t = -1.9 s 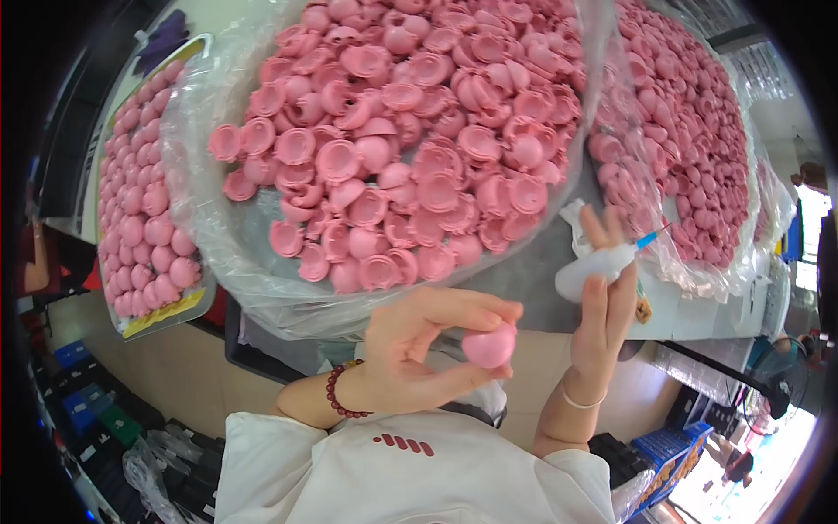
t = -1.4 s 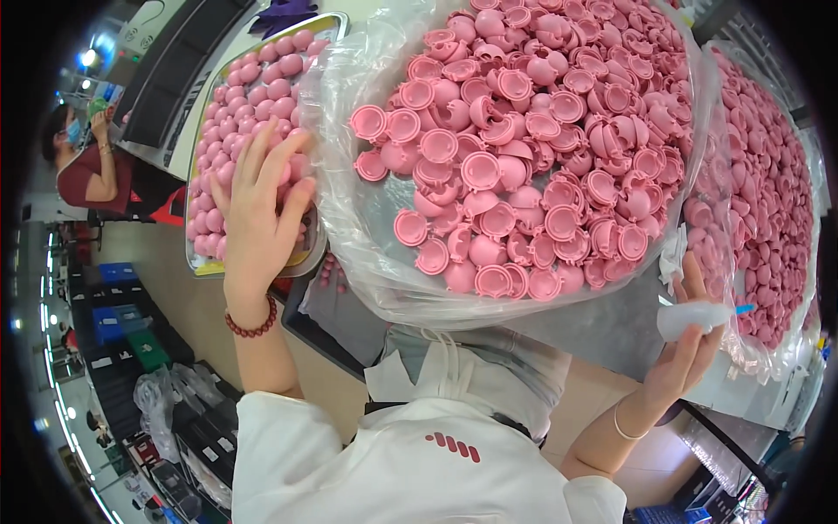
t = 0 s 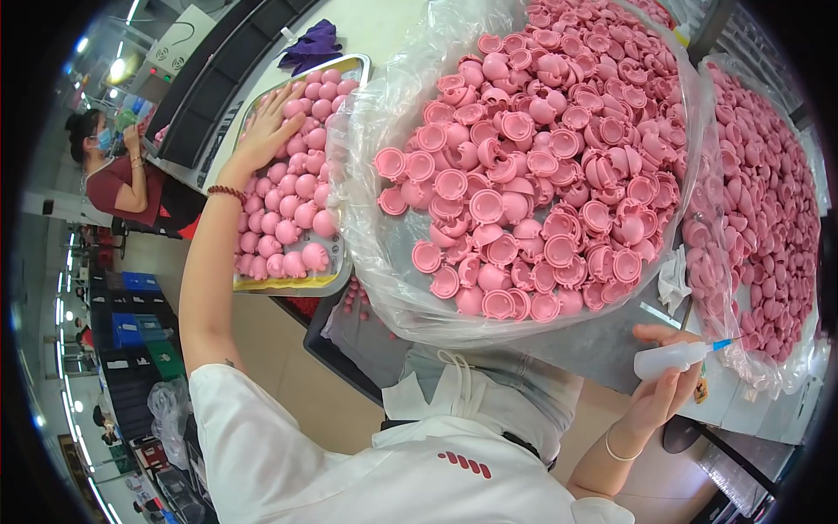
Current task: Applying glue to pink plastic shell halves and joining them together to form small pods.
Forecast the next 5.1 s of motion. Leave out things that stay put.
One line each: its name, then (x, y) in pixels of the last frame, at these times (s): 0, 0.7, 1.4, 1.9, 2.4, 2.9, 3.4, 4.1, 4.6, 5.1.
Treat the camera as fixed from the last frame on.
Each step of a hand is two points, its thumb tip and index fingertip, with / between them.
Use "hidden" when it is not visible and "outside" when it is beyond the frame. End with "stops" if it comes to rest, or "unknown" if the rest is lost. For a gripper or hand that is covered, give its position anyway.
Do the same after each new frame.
white glue bottle with blue nozzle: (672, 359) (679, 355) (675, 352) (676, 359) (677, 362) (684, 362) (680, 363) (676, 365) (676, 365) (691, 394)
left hand: (302, 120)/(302, 86) (273, 196)/(258, 154) (302, 182)/(288, 130) (318, 266)/(273, 191) (320, 208)/(304, 144) (328, 73)/(319, 48) (570, 83)/(569, 42) (500, 156)/(514, 133) (546, 93)/(571, 68) (549, 416)/(574, 367)
right hand: (679, 372)/(673, 339) (681, 375)/(671, 345) (677, 378)/(668, 349) (679, 385)/(671, 352) (676, 383)/(669, 352) (679, 383)/(672, 352) (675, 379)/(668, 352) (664, 380)/(668, 354) (661, 379)/(667, 355) (678, 430)/(673, 374)

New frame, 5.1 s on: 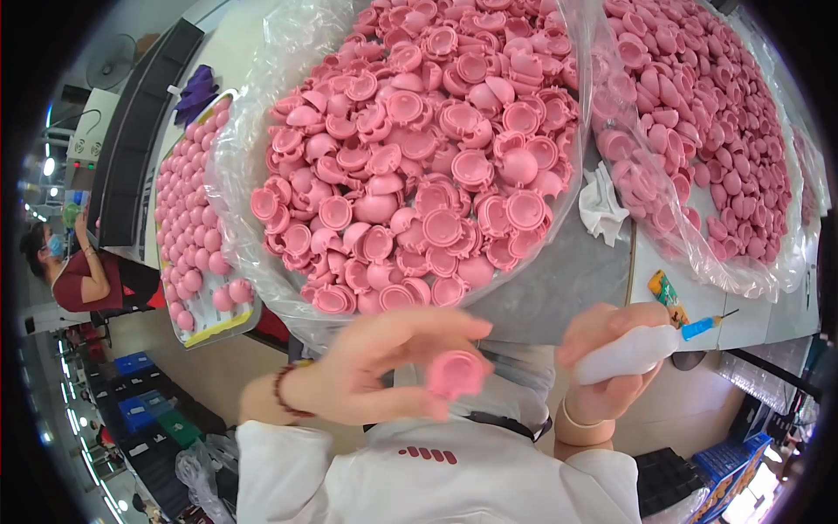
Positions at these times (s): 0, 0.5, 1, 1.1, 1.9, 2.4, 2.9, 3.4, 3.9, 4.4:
white glue bottle with blue nozzle: (628, 354) (594, 372) (589, 429) (590, 429) (591, 412) (743, 318) (732, 309) stops
pink rimmed shell half: (456, 375) (503, 354) (507, 353) (509, 353) (502, 354) (492, 356) (491, 377) (480, 378) (482, 367) (495, 357)
pink domed shell half: hidden hidden hidden hidden hidden hidden hidden hidden (573, 295) (540, 304)
left hand: (453, 405)/(472, 344) (491, 382)/(509, 316) (493, 385)/(492, 327) (495, 385)/(494, 327) (487, 385)/(491, 336) (478, 383)/(468, 333) (466, 401)/(481, 344) (458, 404)/(475, 349) (464, 396)/(471, 334) (473, 389)/(485, 334)
right hand: (630, 394)/(615, 322) (586, 399)/(597, 319) (569, 500)/(582, 393) (571, 498)/(580, 391) (581, 477)/(586, 362) (747, 327)/(766, 317) (776, 348)/(788, 358) (705, 173)/(711, 167) (603, 296)/(592, 273) (555, 318)/(548, 288)

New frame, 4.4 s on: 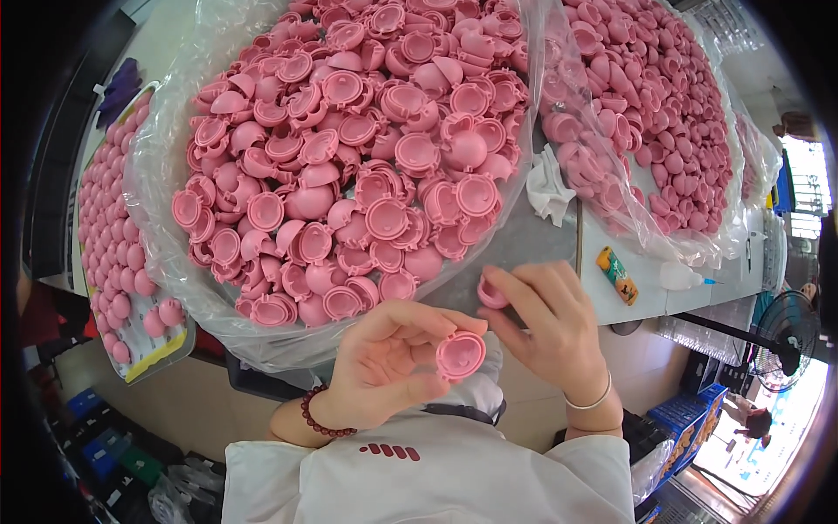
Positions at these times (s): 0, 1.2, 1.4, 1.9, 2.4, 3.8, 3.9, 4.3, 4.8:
white glue bottle with blue nozzle: (680, 276) (680, 276) (680, 276) (680, 276) (685, 262) (594, 348) (601, 371) (567, 411) (565, 397)
pink rimmed shell half: (460, 355) (475, 349) (474, 353) (465, 375) (426, 358) hidden hidden hidden hidden
pink domed shell half: (492, 291) (487, 344) (479, 357) (468, 380) (426, 358) hidden hidden hidden hidden
pink rimmed shell half: hidden hidden hidden hidden hidden hidden (450, 381) (471, 347) (473, 347)
left hand: (441, 391)/(446, 332) (467, 365)/(467, 322) (481, 386)/(478, 317) (469, 412)/(477, 355) (391, 387)/(450, 335) (394, 421)/(404, 381) (457, 413)/(474, 349) (457, 384)/(458, 318) (458, 381)/(465, 323)
right hand: (508, 302)/(501, 274) (484, 346)/(499, 318) (474, 373)/(500, 365) (702, 289)/(716, 293) (687, 265)/(683, 262) (613, 377)/(615, 296) (603, 436)/(619, 330) (572, 485)/(563, 371) (573, 471)/(561, 352)

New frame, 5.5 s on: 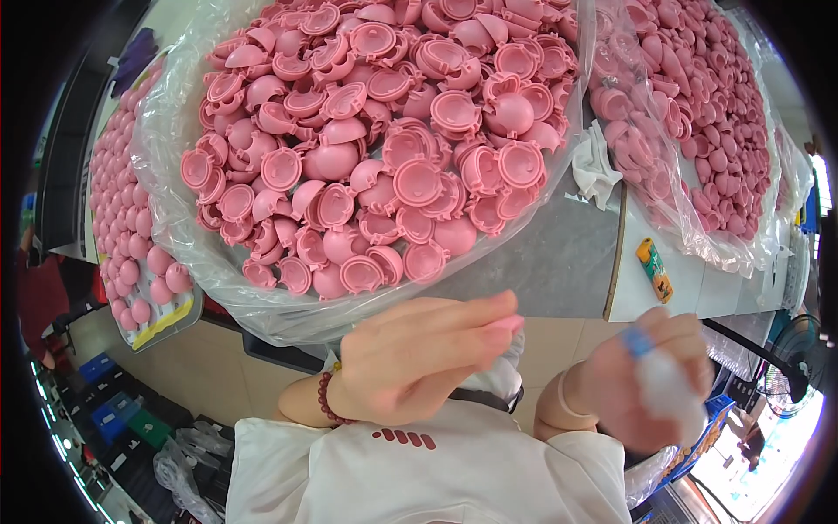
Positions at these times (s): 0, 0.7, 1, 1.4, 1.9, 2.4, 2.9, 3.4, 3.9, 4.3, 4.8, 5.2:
white glue bottle with blue nozzle: (665, 389) (709, 276) (709, 276) (709, 276) (709, 276) (709, 276) (709, 276) (709, 276) (715, 264) (725, 296) (617, 280) (610, 301)
pink rimmed shell half: (505, 325) (508, 359) (503, 362) (512, 366) (489, 356) (486, 330) (507, 346) (487, 350) (461, 370) (455, 353) (142, 258) (139, 260)
pink domed shell half: hidden hidden hidden hidden (679, 199) (531, 279) (520, 339) (492, 355) (461, 370) (455, 353) (142, 258) (139, 260)
left hand: (480, 354)/(506, 320) (488, 407)/(497, 350) (495, 393)/(505, 350) (495, 400)/(501, 359) (480, 395)/(481, 346) (480, 378)/(473, 303) (498, 371)/(505, 316) (495, 388)/(501, 318) (439, 398)/(498, 330) (431, 392)/(485, 318) (145, 255)/(129, 242) (271, 257)/(253, 234)
right hand: (664, 443)/(686, 347) (743, 271)/(771, 277) (682, 142)/(686, 104) (692, 167)/(695, 126) (676, 221)/(695, 180) (531, 303)/(549, 258) (502, 366)/(536, 319) (681, 327)/(698, 320) (718, 271)/(719, 269) (730, 299)/(739, 278) (618, 304)/(612, 240) (606, 322)/(613, 257)

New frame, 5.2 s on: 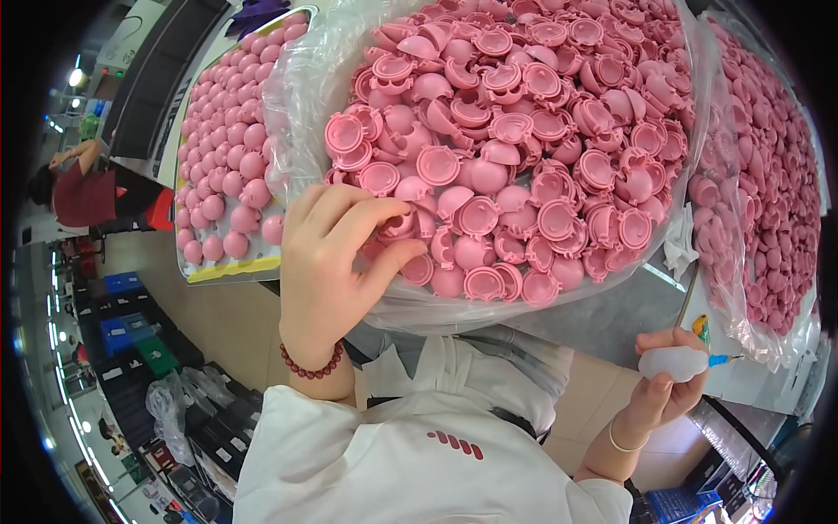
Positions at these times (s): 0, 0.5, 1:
white glue bottle with blue nozzle: (673, 363) (681, 392) (673, 384)
pink rimmed shell half: (397, 225) (528, 356) (578, 378)
left hand: (400, 240)/(396, 213) (507, 373)/(508, 362) (569, 392)/(592, 359)
right hand: (669, 378)/(683, 327) (674, 418)/(668, 355) (639, 413)/(649, 352)

